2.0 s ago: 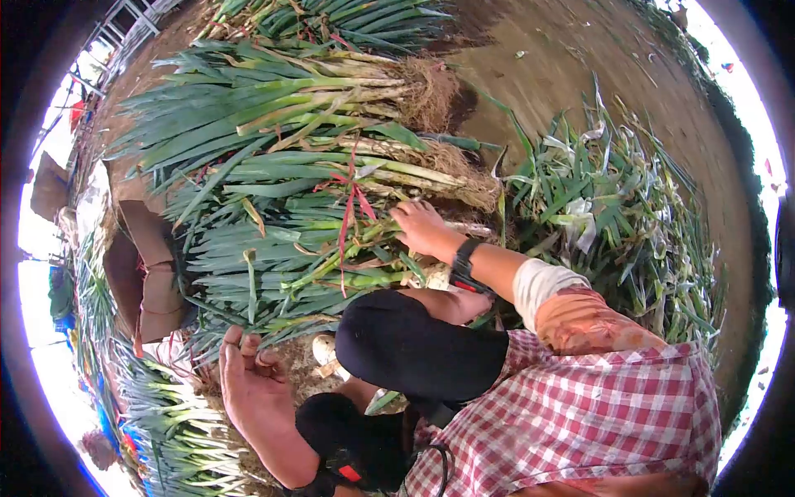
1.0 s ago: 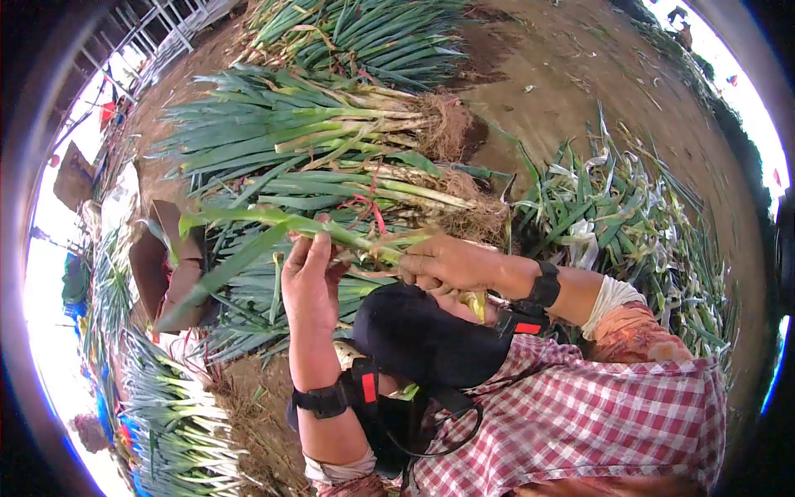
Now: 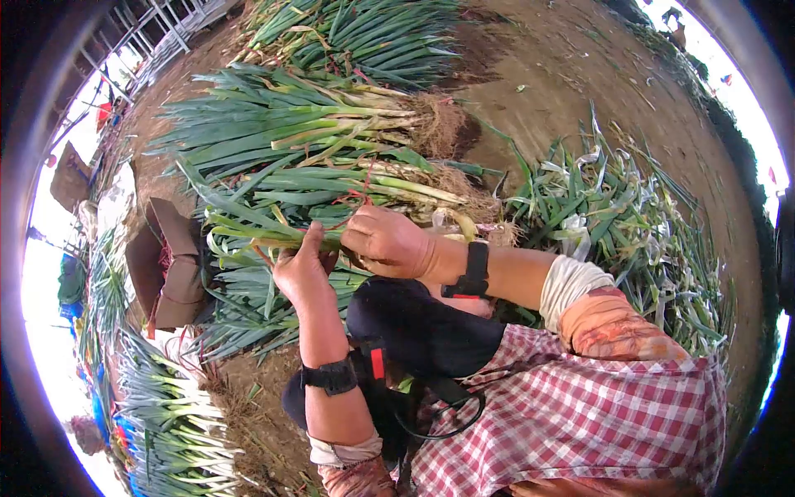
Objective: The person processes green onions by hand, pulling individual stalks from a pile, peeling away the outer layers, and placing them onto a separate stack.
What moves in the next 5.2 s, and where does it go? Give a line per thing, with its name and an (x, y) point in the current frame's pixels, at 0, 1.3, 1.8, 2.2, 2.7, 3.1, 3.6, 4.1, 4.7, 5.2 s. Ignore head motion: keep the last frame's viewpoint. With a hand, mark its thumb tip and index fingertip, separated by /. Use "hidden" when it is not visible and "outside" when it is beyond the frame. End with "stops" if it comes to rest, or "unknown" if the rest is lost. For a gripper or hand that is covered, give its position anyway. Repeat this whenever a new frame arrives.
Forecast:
thin green onion: (317, 239) (280, 252) (271, 258) (274, 251) (337, 224) (592, 194) (105, 122) hidden hidden hidden
large green onion with a yellowed outer leaf: hidden hidden hidden hidden hidden hidden hidden hidden (383, 231) (420, 171)
left hand: (315, 225)/(309, 232) (252, 245)/(250, 251) (239, 256)/(239, 253) (210, 261)/(216, 259) (228, 253)/(231, 252) (236, 265)/(236, 257) (252, 276)/(258, 268) (257, 270)/(258, 259) (238, 262)/(242, 253) (294, 228)/(299, 224)
right hand: (357, 258)/(356, 243) (344, 244)/(350, 235) (370, 220)/(382, 222) (493, 181)/(495, 169) (432, 248)/(437, 246) (584, 217)/(581, 219) (161, 101)/(190, 84) (359, 216)/(370, 219) (433, 236)/(437, 220) (478, 195)/(488, 192)

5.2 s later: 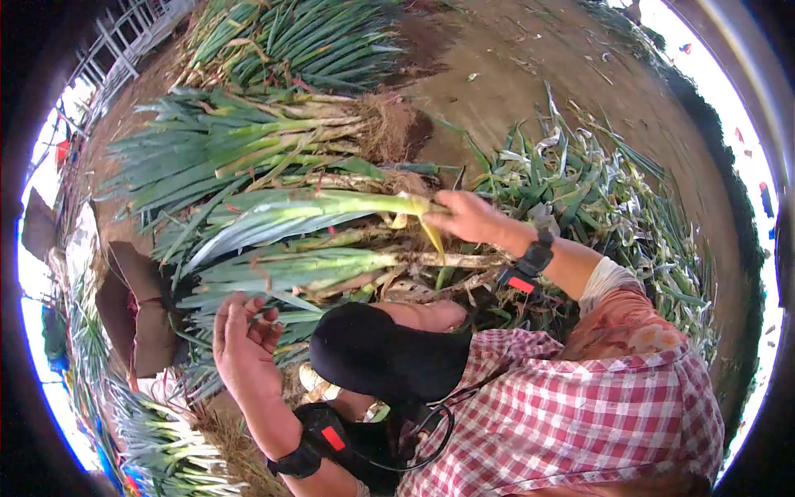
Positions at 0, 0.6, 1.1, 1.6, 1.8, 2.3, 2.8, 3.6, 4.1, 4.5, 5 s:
large green onion with a yellowed outer leaf: (360, 203) (387, 190) (250, 220) (349, 197) (372, 174) (345, 192) (281, 248) (227, 273) (238, 273) (230, 265) (257, 283)
left hand: (232, 305)/(237, 295) (337, 181)/(339, 167) (155, 236)/(173, 221) (333, 199)/(337, 201) (397, 230)/(401, 234) (279, 205)/(294, 195) (245, 243)/(253, 227) (180, 289)/(189, 266) (193, 286)/(203, 268) (170, 302)/(181, 286) (183, 326)/(187, 315)
right hand: (427, 224)/(438, 215) (445, 232)/(450, 224) (532, 235)/(535, 235) (458, 276)/(461, 278) (450, 242)/(451, 258) (481, 243)/(485, 243) (326, 243)/(340, 235) (467, 151)/(472, 144) (284, 262)/(285, 250) (391, 259)/(391, 249) (547, 187)/(550, 186)

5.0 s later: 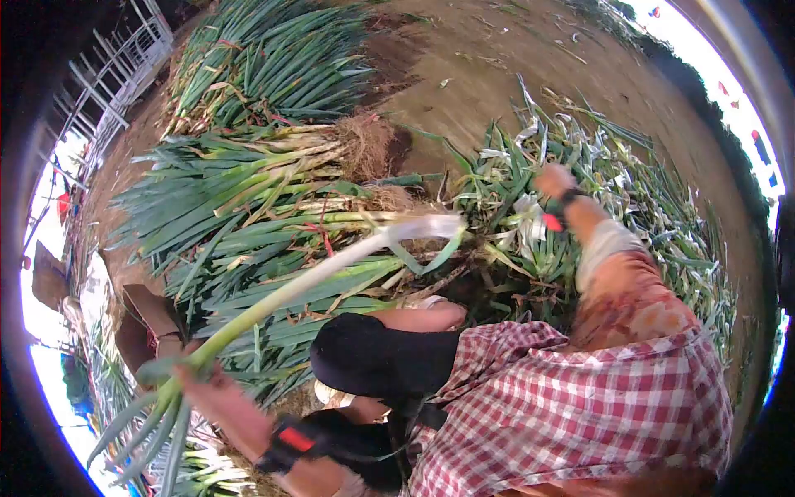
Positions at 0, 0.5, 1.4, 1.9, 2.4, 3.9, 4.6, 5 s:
large green onion with a yellowed outer leaf: (251, 316) (245, 304) (234, 361) (253, 367) (242, 354) hidden hidden hidden
green onion with long fanned leaves: (360, 276) (360, 276) (360, 276) (360, 276) (360, 276) (360, 276) (377, 265) (325, 218)
left hand: (188, 358)/(192, 349) (175, 353)/(182, 344) (175, 390)/(151, 396) (189, 382)/(186, 376) (192, 375)/(184, 375) outside/(209, 490) (216, 355)/(224, 345) (289, 275)/(293, 272)
right hand: (527, 184)/(531, 182) (363, 238)/(366, 232) (404, 211)/(416, 206) (394, 335)/(421, 325) (492, 219)/(488, 198) (367, 310)/(371, 302) (411, 263)/(406, 247) (372, 228)/(372, 218)

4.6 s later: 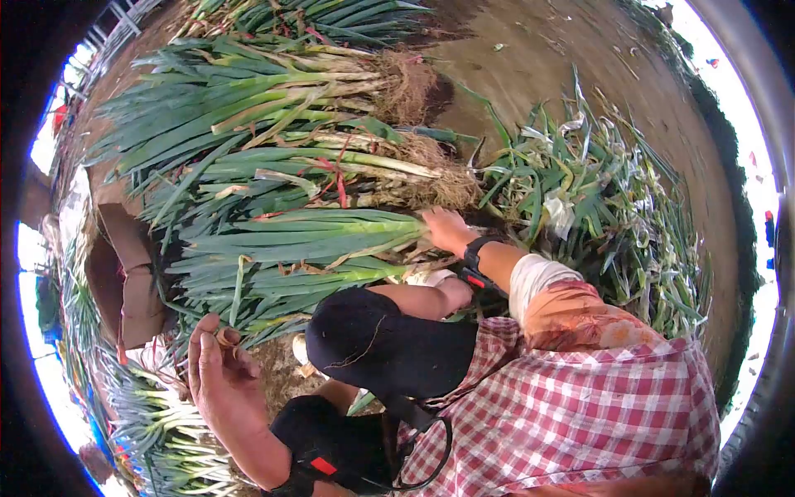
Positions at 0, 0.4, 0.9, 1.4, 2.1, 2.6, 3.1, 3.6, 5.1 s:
green onion with long fanned leaves: (391, 229) (370, 168) (329, 172) (194, 250) (198, 274) (207, 262) (211, 249) (204, 258) (182, 311)
left hand: (200, 333)/(210, 316) (304, 238)/(308, 233) (222, 190)/(228, 176) (125, 297)/(123, 282) (161, 265)/(160, 249) (136, 285)/(144, 270) (158, 269)/(163, 244) (156, 260)/(156, 234) (144, 304)/(152, 298)
right hand: (427, 235)/(426, 215) (417, 199)/(415, 186) (429, 202)/(427, 180) (521, 189)/(529, 180) (218, 278)/(226, 249) (539, 142)/(551, 131) (260, 248)/(237, 215) (244, 262)/(239, 228) (397, 244)/(392, 234)

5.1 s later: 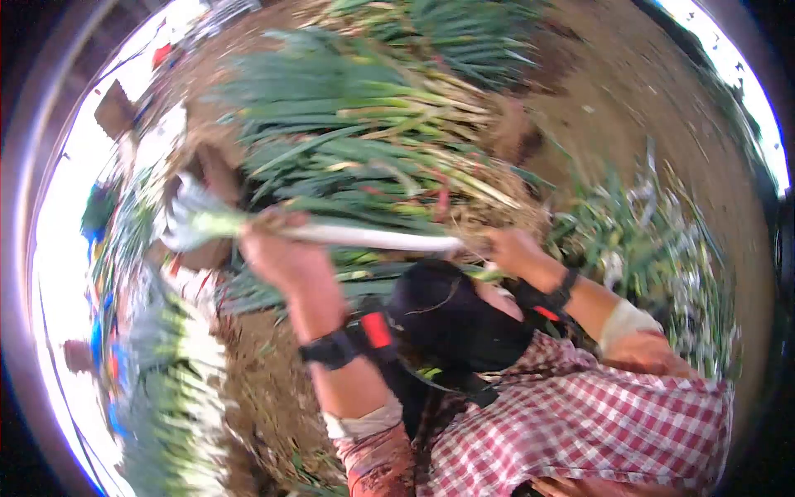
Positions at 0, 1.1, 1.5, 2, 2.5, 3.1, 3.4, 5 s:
thick green onion with broad leaves: hidden (425, 236) (432, 235) (443, 216) (450, 190) (430, 200) (431, 210) (345, 208)
left hand: (250, 217)/(261, 215) (167, 308)/(171, 275) (280, 242)/(290, 225) (356, 214)/(361, 218) (379, 142)/(385, 146) (429, 150)/(396, 136) (438, 134)/(398, 125) (267, 181)/(244, 191)
right hand: (485, 252)/(482, 244) (501, 272)/(506, 263) (475, 247)/(474, 236) (486, 227)/(490, 209) (518, 209)/(518, 183) (503, 212)/(523, 205) (497, 212)/(506, 207) (553, 233)/(559, 228)

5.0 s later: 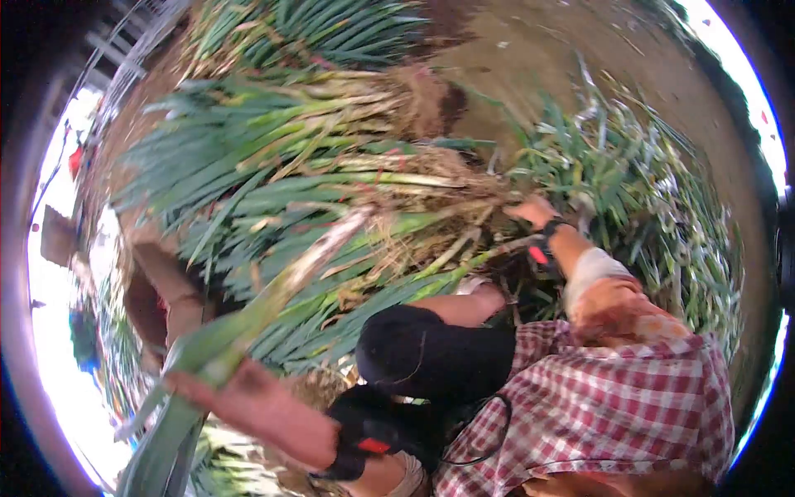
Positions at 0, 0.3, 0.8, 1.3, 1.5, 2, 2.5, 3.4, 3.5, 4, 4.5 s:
thick green onion with broad leaves: (271, 302) (275, 284) (271, 302) (278, 268) (304, 245) (362, 220) (375, 125) (428, 125) (447, 119) (356, 256) (328, 287)
left hand: (181, 371)/(174, 363) (210, 313)/(218, 290) (205, 339)/(221, 316) (223, 283)/(225, 274) (265, 241)/(256, 233) (339, 227)/(332, 207) (484, 238)/(487, 226) (253, 230)/(263, 233) (239, 262)/(245, 260) (222, 261)/(256, 188) (187, 337)/(194, 318)
right hand: (504, 205)/(509, 196) (410, 194)/(403, 165) (422, 140)/(433, 157) (533, 168)/(535, 148) (474, 259)/(471, 211) (509, 284)/(515, 258) (548, 241)/(529, 258) (585, 245)/(563, 274) (582, 246)/(563, 268) (526, 278)/(522, 256) (496, 158)/(497, 180)

